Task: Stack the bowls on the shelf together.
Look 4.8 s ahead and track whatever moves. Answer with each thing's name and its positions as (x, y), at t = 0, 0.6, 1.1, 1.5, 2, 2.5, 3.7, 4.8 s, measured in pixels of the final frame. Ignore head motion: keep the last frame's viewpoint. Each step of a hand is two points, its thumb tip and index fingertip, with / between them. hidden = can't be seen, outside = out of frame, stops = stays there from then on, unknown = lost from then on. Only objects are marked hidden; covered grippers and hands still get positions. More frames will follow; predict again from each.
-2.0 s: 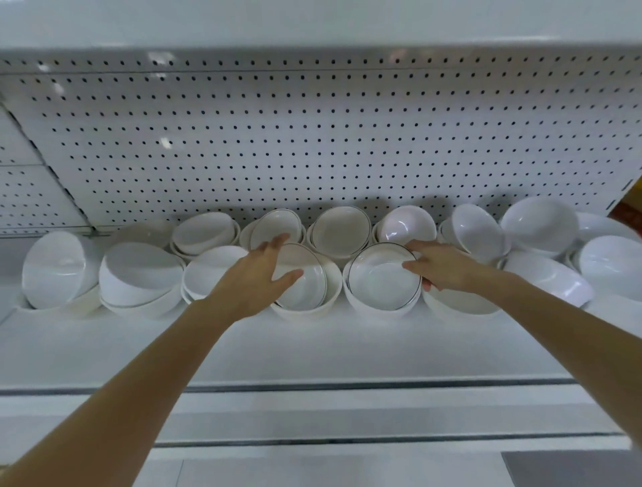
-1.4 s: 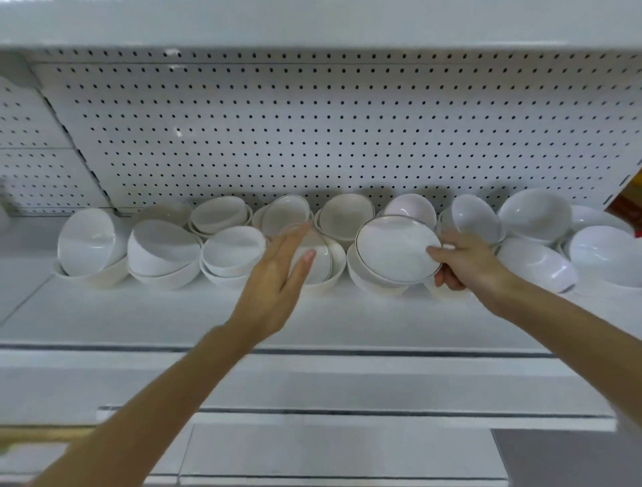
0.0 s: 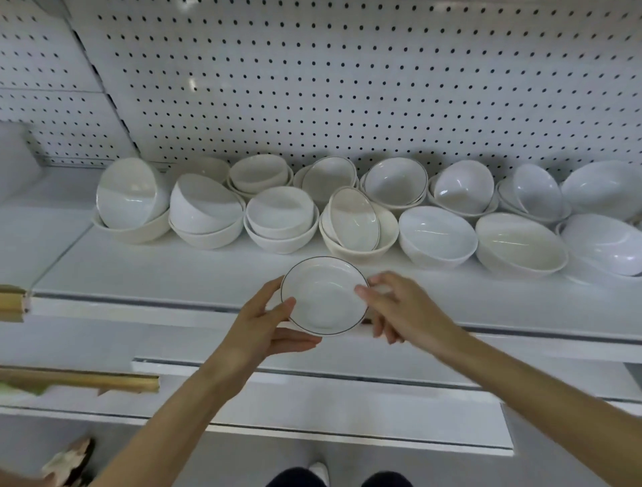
white bowl with dark rim: (324, 295) (304, 284) (301, 282) (302, 285) (305, 284) (305, 283) (304, 295) (303, 312)
white bowl with dark rim: (353, 219) (352, 221) (358, 226) (358, 226) (354, 224) (352, 225) (302, 263) (306, 280)
left hand: (297, 299)/(302, 275) (276, 293)/(283, 272) (275, 292)/(281, 268) (276, 295)/(281, 271) (277, 294)/(280, 270) (279, 280)/(285, 268) (242, 265)/(276, 259) (266, 270)/(274, 250)
right hand: (356, 285)/(362, 291) (346, 199)/(336, 181) (342, 201)/(331, 195) (341, 197)/(335, 192) (356, 257)/(355, 259) (356, 253)/(363, 255) (314, 262)/(300, 243) (319, 293)/(333, 261)

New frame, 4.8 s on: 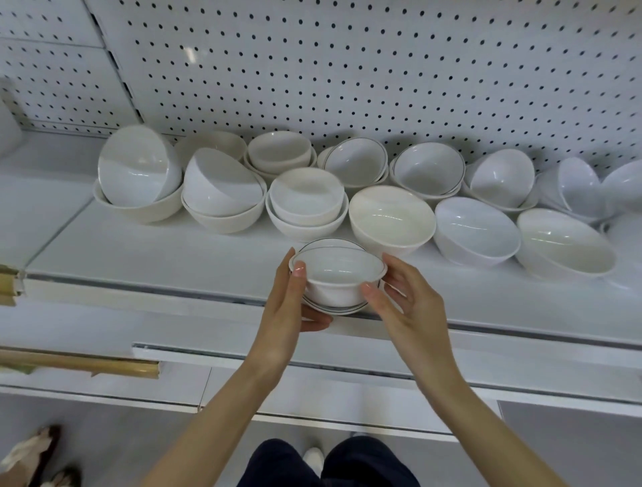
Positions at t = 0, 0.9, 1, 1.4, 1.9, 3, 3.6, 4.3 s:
white bowl with dark rim: (338, 274) (336, 269) (336, 270) (335, 269) (336, 269) (333, 277) (338, 305) (338, 305)
white bowl with dark rim: (356, 163) (356, 163) (356, 163) (355, 163) (355, 162) (375, 234) (339, 259) (336, 258)
left hand: (301, 263)/(304, 239) (307, 265)/(306, 237) (306, 264)/(306, 237) (301, 258)/(302, 237) (293, 256)/(314, 249) (288, 256)/(311, 263) (274, 252)/(297, 236) (290, 246)/(312, 233)
right hand: (363, 291)/(374, 255) (382, 215)/(396, 191) (383, 177)/(392, 163) (368, 145)/(379, 148) (374, 149)/(373, 143) (408, 235)/(398, 224) (375, 250)/(365, 243) (381, 244)/(374, 223)

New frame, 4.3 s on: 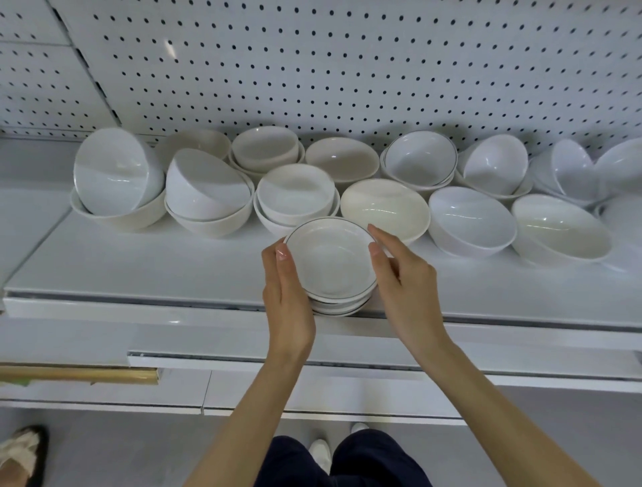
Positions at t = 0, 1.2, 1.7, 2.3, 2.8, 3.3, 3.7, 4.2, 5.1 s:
white bowl with dark rim: (330, 258) (334, 259) (334, 259) (336, 259) (332, 263) (334, 293) (336, 296) (336, 296) (330, 295)
white bowl with dark rim: (420, 159) (420, 159) (430, 155) (439, 127) (370, 200) (335, 243) (332, 250) stops
left hand: (281, 249)/(303, 234) (294, 238)/(297, 218) (295, 237)/(300, 220) (291, 237)/(300, 219) (268, 233)/(304, 216) (265, 230)/(308, 219) (270, 229)/(301, 216) (271, 228)/(295, 217) (281, 230)/(303, 222)
right hand: (375, 241)/(367, 220) (436, 126)/(445, 107) (428, 147)/(449, 144) (445, 111)/(439, 112) (401, 192)/(404, 211) (374, 221)/(348, 212) (364, 221)/(342, 205) (358, 225)/(348, 212) (372, 245)/(373, 221)

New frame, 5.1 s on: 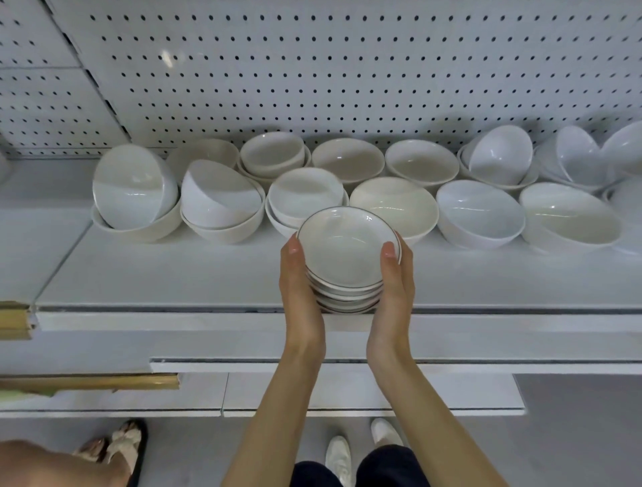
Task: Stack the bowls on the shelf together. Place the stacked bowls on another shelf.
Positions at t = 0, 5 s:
white bowl with dark rim: (347, 307) outside
white bowl with dark rim: (347, 300) outside
white bowl with dark rim: (347, 293) outside
white bowl with dark rim: (347, 248) outside
right hand: (385, 243)/(384, 219) outside

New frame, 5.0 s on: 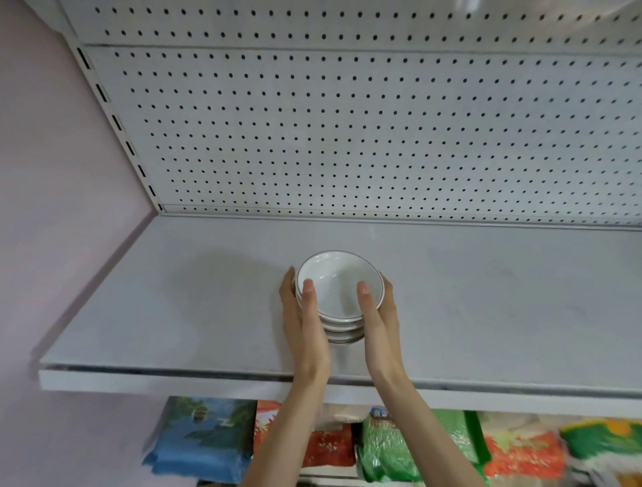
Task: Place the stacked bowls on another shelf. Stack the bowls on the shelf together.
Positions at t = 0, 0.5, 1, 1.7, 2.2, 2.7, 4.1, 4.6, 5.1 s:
white bowl with dark rim: (343, 338) (342, 338) (342, 337) (327, 278) (325, 243) (327, 243) hidden hidden hidden
white bowl with dark rim: (343, 332) (342, 332) (341, 331) (327, 270) (324, 235) (326, 233) hidden hidden hidden
white bowl with dark rim: (342, 325) (341, 325) (340, 324) (327, 261) (324, 225) (325, 223) hidden hidden hidden
white bowl with dark rim: (339, 286) (339, 285) (339, 284) (327, 233) (321, 200) (323, 201) hidden hidden hidden

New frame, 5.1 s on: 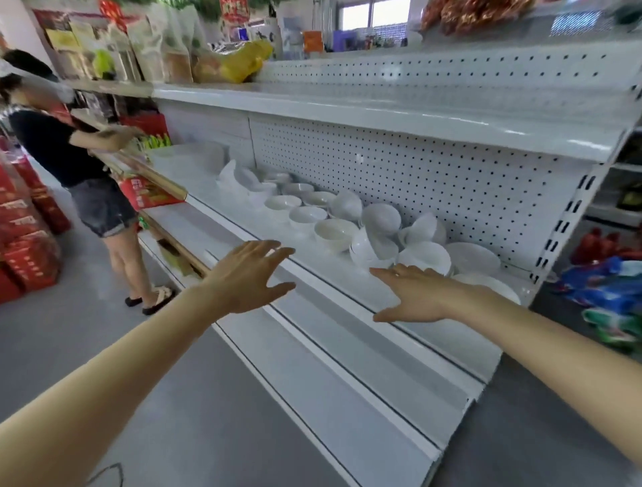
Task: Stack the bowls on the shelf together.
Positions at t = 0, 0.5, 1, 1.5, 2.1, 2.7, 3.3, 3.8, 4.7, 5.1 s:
plain white bowl: (261, 189) (261, 189) (261, 189) (261, 189) (263, 190) (218, 184) (223, 193) stops
left hand: (297, 283)/(294, 245) (279, 214)/(283, 198) (253, 188)/(256, 176) (238, 175)/(250, 171) (238, 174)/(250, 170) (203, 177)/(222, 175) (212, 198)/(226, 184) (219, 206)/(228, 186) (223, 167)/(232, 167) (233, 171)/(237, 168)
right hand: (371, 315)/(369, 262) (317, 212)/(322, 189) (276, 193)/(285, 180) (266, 185)/(277, 183) (274, 185)/(276, 184) (237, 190)/(234, 186) (237, 199)/(244, 187) (239, 200)/(247, 191) (246, 172)/(250, 169) (248, 163)/(252, 173)

